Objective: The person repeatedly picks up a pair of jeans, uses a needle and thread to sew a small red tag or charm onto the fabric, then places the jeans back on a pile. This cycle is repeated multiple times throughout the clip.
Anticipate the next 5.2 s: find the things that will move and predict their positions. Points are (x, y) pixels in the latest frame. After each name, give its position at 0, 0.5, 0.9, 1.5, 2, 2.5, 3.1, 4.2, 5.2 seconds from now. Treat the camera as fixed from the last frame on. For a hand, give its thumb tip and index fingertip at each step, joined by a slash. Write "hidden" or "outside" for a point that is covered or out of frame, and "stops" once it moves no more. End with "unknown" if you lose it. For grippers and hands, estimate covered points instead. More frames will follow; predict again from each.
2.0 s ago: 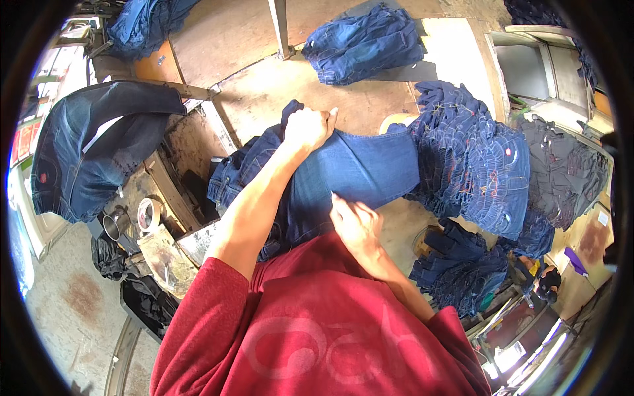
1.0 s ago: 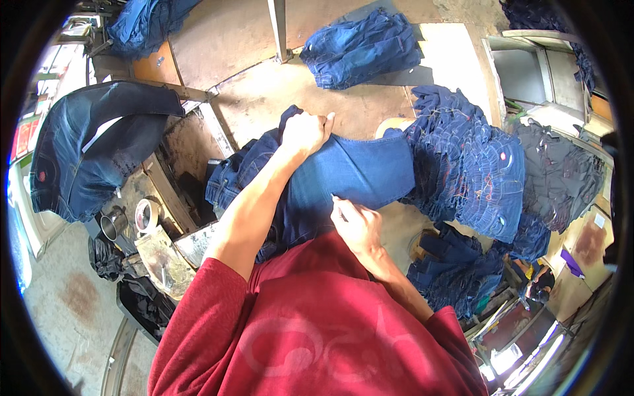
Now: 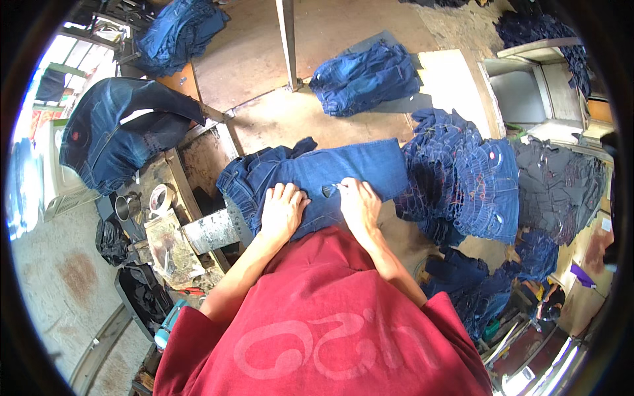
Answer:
blue denim jeans: (315, 178) (312, 182) (309, 185) (310, 182) (312, 179) (315, 182) (314, 182) (315, 181) (346, 166)
small metal blade tool: (340, 186) (357, 184) (355, 187) (353, 188) (350, 190) (349, 191) (347, 191) (350, 197) (423, 153)
left hand: (307, 202)/(302, 198) (334, 203)/(333, 197) (329, 205)/(331, 210) (331, 207)/(333, 210) (331, 207)/(330, 210) (331, 210)/(329, 215) (330, 212)/(330, 217) (321, 230)/(320, 190) (308, 184)/(287, 168)
right hand: (340, 186)/(346, 186) (348, 191)/(350, 193) (347, 194)/(350, 196) (346, 196)/(349, 197) (344, 197)/(348, 197) (343, 200)/(346, 201) (341, 200)/(345, 201) (353, 197)/(359, 196) (411, 145)/(412, 153)

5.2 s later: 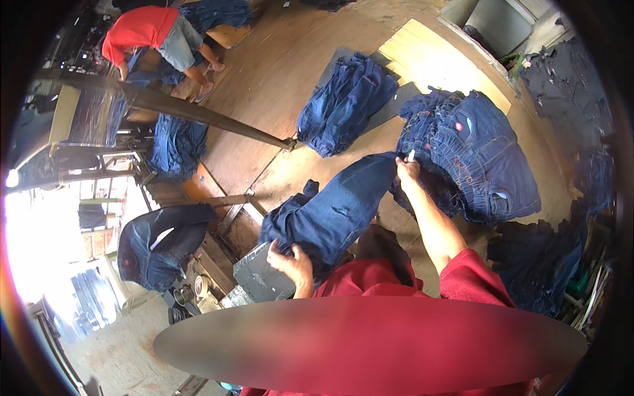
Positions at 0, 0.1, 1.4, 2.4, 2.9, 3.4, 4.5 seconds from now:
blue denim jeans: (329, 213) (338, 201) (346, 104) stops
blue denim jeans: (483, 158) (483, 158) (497, 154) (334, 229) (306, 250) (309, 250) (312, 248)
small metal blade tool: (411, 156) (404, 164) (550, 124) (325, 286) (315, 255) (288, 255) (282, 260)
left hand: (294, 246)/(272, 240) (310, 218)/(282, 212) (330, 119)/(329, 123) (290, 231)/(298, 227) (228, 277)/(215, 280) (279, 250)/(267, 241) (280, 240)/(276, 233)
right hand: (394, 156)/(402, 161) (392, 163)/(398, 171) (543, 116)/(549, 118) (326, 288)/(328, 283) (305, 262)/(315, 251) (294, 259)/(290, 250) (281, 256)/(281, 257)

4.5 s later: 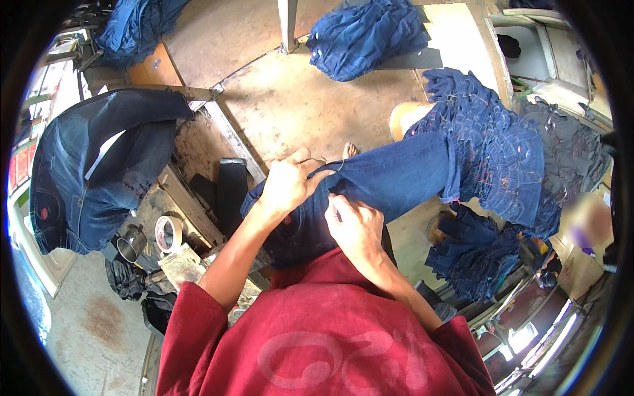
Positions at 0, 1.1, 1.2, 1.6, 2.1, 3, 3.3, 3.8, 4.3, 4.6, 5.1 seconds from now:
blue denim jeans: (352, 190) (356, 187) (357, 183) (358, 183) (358, 187) (360, 184) (360, 186) (361, 186) (359, 185) (357, 194) (377, 186)
small metal blade tool: (334, 206) (340, 200) (342, 197) (342, 194) (341, 202) (346, 201) (345, 203) (347, 198) (349, 202) (401, 222) (462, 167)
left hand: (329, 174)/(320, 162) (330, 171)/(321, 163) (330, 171)/(320, 164) (330, 171)/(321, 162) (328, 169)/(320, 160) (328, 168)/(320, 157) (328, 167)/(320, 158) (329, 168)/(319, 159) (325, 166)/(314, 161) (428, 168)/(412, 124) (441, 153)/(413, 122)
right hand: (333, 199)/(335, 202) (338, 197)/(340, 196) (338, 194)/(340, 194) (340, 193)/(341, 190) (341, 205)/(342, 204) (343, 201)/(344, 200) (344, 201)/(345, 198) (347, 199)/(347, 197) (349, 203)/(349, 198) (395, 221)/(396, 214) (460, 172)/(465, 165)

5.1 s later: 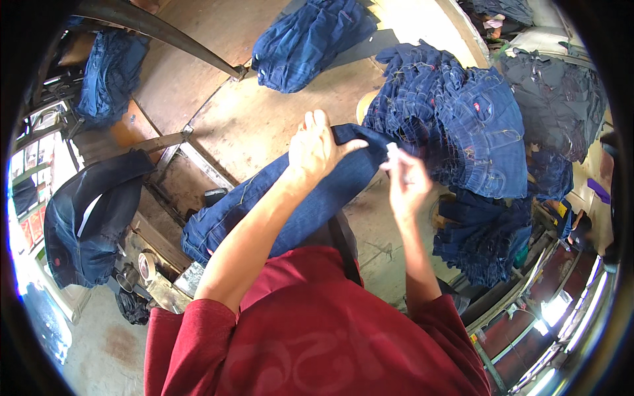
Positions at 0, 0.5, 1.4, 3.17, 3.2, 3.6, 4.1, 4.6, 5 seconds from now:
blue denim jeans: (295, 198) (287, 200) (290, 194) (295, 192) (295, 193) (294, 193) (294, 196) (271, 201) (277, 206)
small metal blade tool: (392, 151) (322, 171) (322, 163) (332, 165) (332, 164) (333, 164) (349, 166) (363, 160) (362, 163)
left hand: (363, 143)/(321, 120) (350, 123)/(327, 117) (332, 105)/(323, 97) (330, 100)/(323, 96) (329, 100)/(322, 96) (329, 101)/(322, 97) (314, 147)/(305, 142) (312, 194)/(307, 190) (335, 172)/(338, 175)
right hand: (392, 158)/(396, 149) (327, 181)/(322, 172) (324, 167)/(321, 161) (332, 171)/(331, 165) (332, 170)/(330, 165) (333, 169)/(332, 164) (343, 167)/(352, 160) (353, 161)/(359, 159) (351, 165)/(355, 166)

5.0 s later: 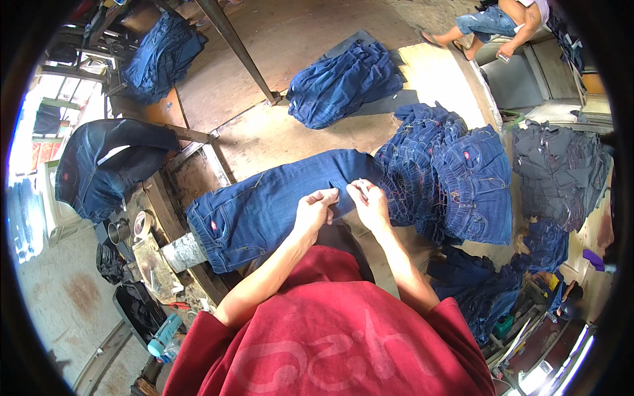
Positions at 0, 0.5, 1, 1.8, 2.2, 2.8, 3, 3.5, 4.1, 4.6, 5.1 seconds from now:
blue denim jeans: (277, 206) (278, 207) (276, 207) (277, 206) (274, 206) (277, 203) (275, 205) (268, 209) (265, 210) stops
small metal blade tool: (359, 187) (357, 186) (356, 185) (353, 191) (354, 191) (360, 186) (383, 182) (356, 203) (329, 227) (315, 233) (296, 237)
left hand: (334, 189)/(336, 193) (333, 187)/(336, 195) (322, 199)/(325, 206) (328, 191)/(332, 199) (330, 192)/(333, 199) (274, 215)/(264, 205) (225, 232)/(202, 236) (240, 222)/(251, 216) (244, 245)/(261, 232) (242, 248)/(258, 229) (242, 247)/(256, 230)
right hand: (349, 186)/(352, 190) (346, 187)/(348, 187) (346, 187)/(348, 190) (343, 190)/(346, 191) (343, 190)/(346, 191) (348, 186)/(353, 185) (374, 182)/(378, 176) (353, 208)/(349, 205) (326, 229)/(323, 229) (309, 234)/(312, 227) (292, 237)/(298, 233)

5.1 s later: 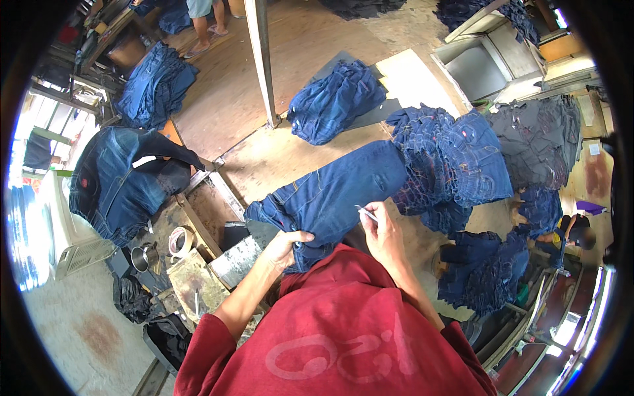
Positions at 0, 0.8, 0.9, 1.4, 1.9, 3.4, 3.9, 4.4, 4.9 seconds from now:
blue denim jeans: (323, 199) (323, 200) (322, 198) (322, 199) (323, 198) (355, 174) (350, 181) (322, 197) (326, 207)
small metal blade tool: (366, 213) (340, 224) (345, 212) (336, 208) (335, 219) (375, 217) (406, 203) (373, 211) (350, 217)
left hand: (311, 238)/(318, 222) (311, 240)/(315, 228) (311, 238)/(316, 226) (310, 237)/(313, 225) (310, 240)/(314, 227) (306, 182)/(312, 186) (335, 211)/(336, 205) (242, 238)/(223, 225) (348, 168)/(320, 174)
right hand: (363, 213)/(367, 209) (338, 222)/(344, 223) (339, 217)/(345, 217) (330, 210)/(336, 212) (332, 215)/(337, 217) (367, 225)/(372, 203) (393, 199)/(396, 203) (369, 215)/(367, 215) (351, 220)/(352, 213)

